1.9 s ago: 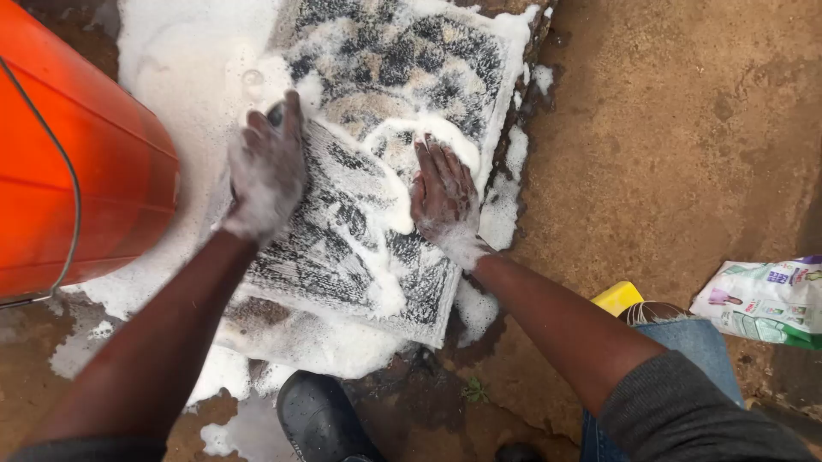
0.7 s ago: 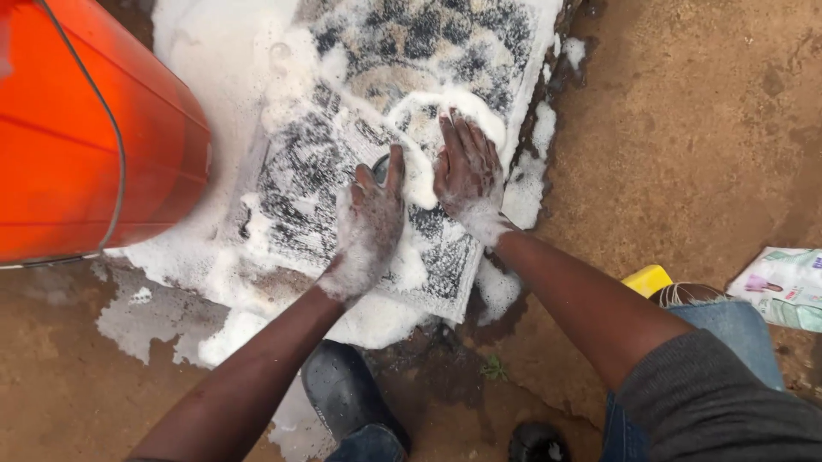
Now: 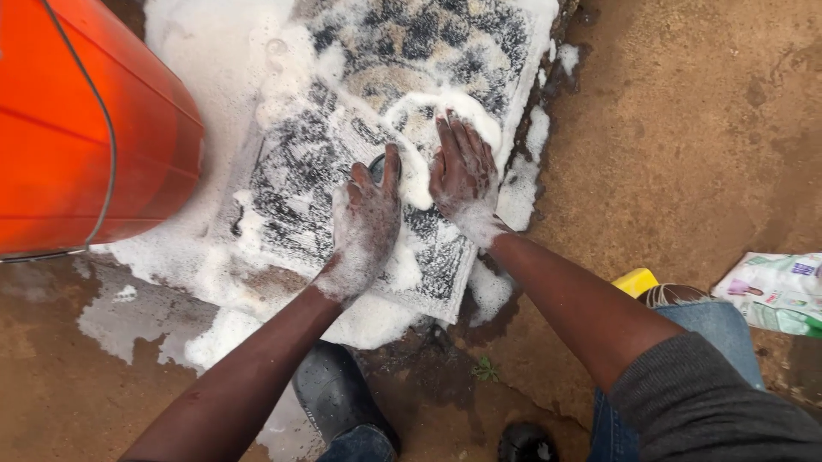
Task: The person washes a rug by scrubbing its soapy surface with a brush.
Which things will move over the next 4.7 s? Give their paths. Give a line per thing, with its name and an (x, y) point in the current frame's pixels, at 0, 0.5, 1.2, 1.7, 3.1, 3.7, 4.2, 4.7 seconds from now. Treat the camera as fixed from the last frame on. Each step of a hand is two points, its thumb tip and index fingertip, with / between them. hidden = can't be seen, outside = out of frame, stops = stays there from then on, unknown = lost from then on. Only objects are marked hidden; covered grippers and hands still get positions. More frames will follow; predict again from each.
dark scrubbing brush: (378, 168) (381, 168) (381, 168) (381, 170) (388, 169) (358, 155) (283, 111) (269, 95)
left hand: (376, 200)/(389, 151) (382, 196)/(390, 148) (379, 200)/(391, 154) (390, 201)/(386, 150) (382, 187)/(392, 137) (328, 158)/(360, 129) (241, 167)/(276, 125) (294, 110)/(268, 70)

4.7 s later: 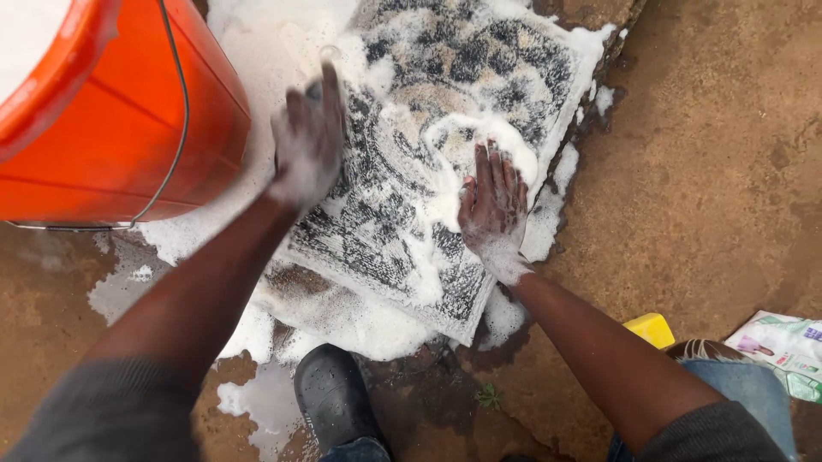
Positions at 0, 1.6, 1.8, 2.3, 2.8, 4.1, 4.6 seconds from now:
dark scrubbing brush: (315, 94) (351, 144) (369, 170) (391, 176) (395, 105) (451, 212) (474, 295)
left hand: (336, 111)/(318, 70) (326, 136)/(351, 120) (337, 141)/(368, 122) (372, 169)/(397, 145) (394, 131)/(406, 80) (457, 214)/(464, 199) (459, 256)/(465, 244)
right hand: (468, 181)/(481, 144) (474, 181)/(487, 145) (474, 184)/(487, 147) (474, 183)/(488, 147) (472, 188)/(488, 148) (486, 204)/(504, 171) (468, 237)/(471, 214)

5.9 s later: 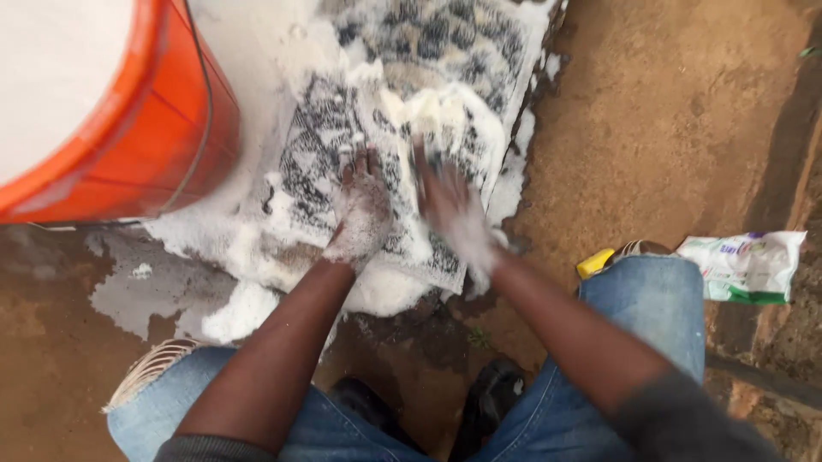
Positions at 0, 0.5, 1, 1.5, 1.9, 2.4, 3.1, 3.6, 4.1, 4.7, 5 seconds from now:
dark scrubbing brush: (435, 164) (422, 138) (423, 132) (417, 125) (439, 181) (445, 207) (453, 175) (460, 213) (471, 202) (486, 202) (503, 163)
left hand: (399, 231)/(370, 158) (390, 195)/(372, 145) (405, 225)/(393, 155) (405, 204)/(393, 151) (385, 200)/(378, 151) (389, 198)/(381, 151) (386, 192)/(381, 155) (381, 188)/(384, 152) (380, 193)/(383, 154) (396, 200)/(426, 167) (398, 192)/(432, 177)
right hand: (433, 190)/(423, 138) (429, 164)/(412, 116) (424, 151)/(418, 114) (427, 158)/(416, 114) (450, 201)/(425, 157) (449, 218)/(432, 172) (450, 194)/(443, 153) (463, 238)/(447, 185) (456, 210)/(467, 171) (473, 225)/(489, 171) (486, 185)/(512, 150)

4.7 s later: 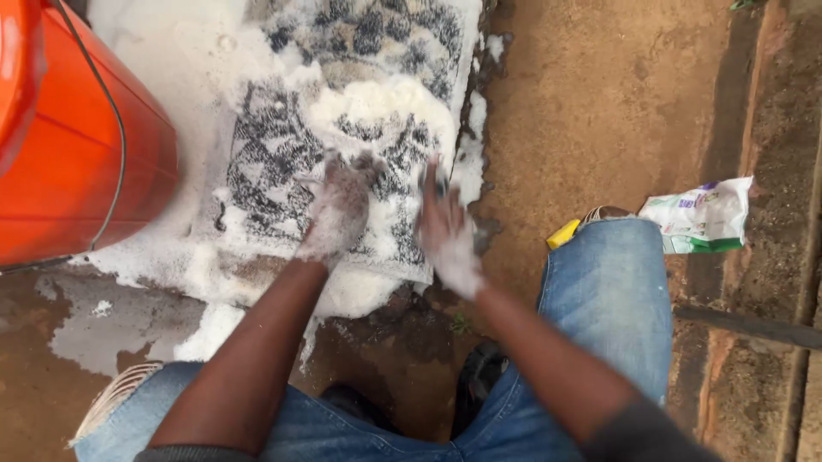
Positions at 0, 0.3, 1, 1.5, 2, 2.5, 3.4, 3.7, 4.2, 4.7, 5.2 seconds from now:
dark scrubbing brush: (439, 184) (453, 142) (464, 127) (465, 146) (438, 118) (424, 156) (409, 135) (394, 166) (373, 139) (360, 117) (331, 120)
left hand: (347, 195)/(374, 157) (352, 187)/(385, 167) (358, 183)/(389, 158) (357, 186)/(392, 153) (355, 178)/(384, 150) (361, 178)/(382, 154) (347, 204)/(290, 140) (350, 221)/(301, 142) (344, 196)/(298, 130) (351, 202)/(303, 134) (343, 202)/(279, 138)
right hand: (431, 209)/(436, 152) (439, 167)/(459, 128) (451, 146)/(477, 109) (447, 165)/(463, 132) (435, 153)/(432, 110) (446, 140)/(439, 96) (408, 155)/(396, 100) (400, 186)/(375, 139) (386, 163)/(363, 125) (379, 148)/(345, 96) (348, 139)/(311, 99)

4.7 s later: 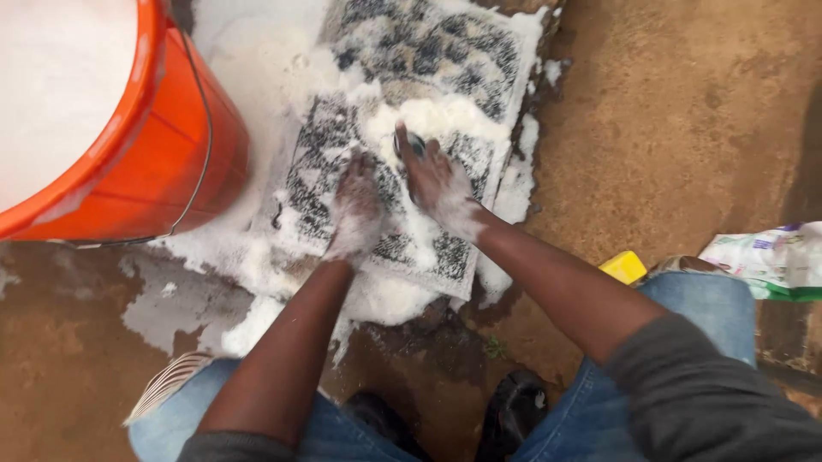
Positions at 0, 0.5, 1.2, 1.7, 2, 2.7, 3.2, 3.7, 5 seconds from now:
dark scrubbing brush: (412, 145) (385, 146) (362, 127) (392, 174) (355, 102) (360, 113) (406, 228) (346, 127) (416, 156)
left hand: (392, 222)/(357, 157) (385, 221)/(334, 158) (382, 196)/(340, 152) (385, 211)/(337, 156) (389, 195)/(339, 149) (395, 187)/(345, 146) (364, 250)/(330, 181) (355, 232)/(313, 160) (399, 247)/(371, 218)
right hand: (426, 174)/(401, 125) (398, 164)/(370, 126) (368, 146)/(349, 110) (398, 193)/(366, 147) (365, 128)/(335, 77) (377, 141)/(342, 90) (410, 244)/(380, 202) (363, 161)/(333, 109) (426, 193)/(409, 151)

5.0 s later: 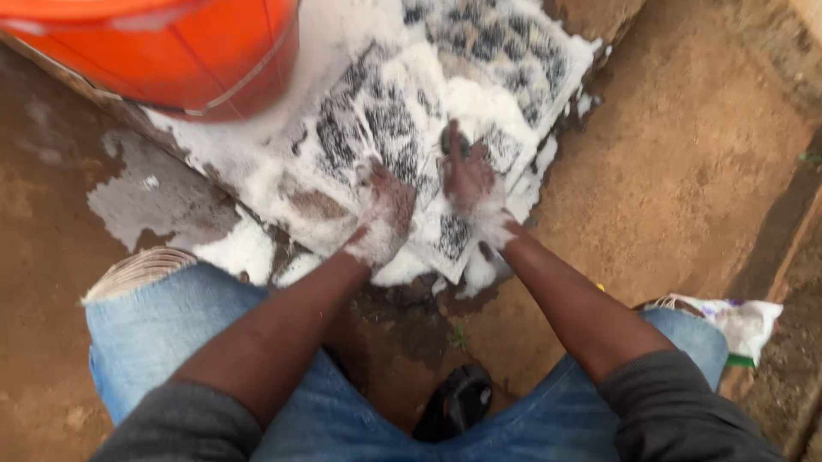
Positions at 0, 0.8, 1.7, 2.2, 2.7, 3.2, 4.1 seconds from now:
dark scrubbing brush: (455, 141) (439, 239) (451, 241) (483, 184) (483, 203) (511, 165) (471, 236)
left hand: (402, 225)/(384, 189) (399, 221)/(391, 186) (411, 244)/(411, 174) (411, 242)/(410, 176) (408, 232)/(433, 177) (407, 227)/(431, 194) (411, 246)/(430, 192)
right hand: (451, 180)/(451, 134) (455, 255)/(449, 217) (463, 253)/(455, 219) (483, 203)/(497, 179) (485, 226)/(484, 186) (501, 192)/(513, 160) (463, 282)/(466, 237)

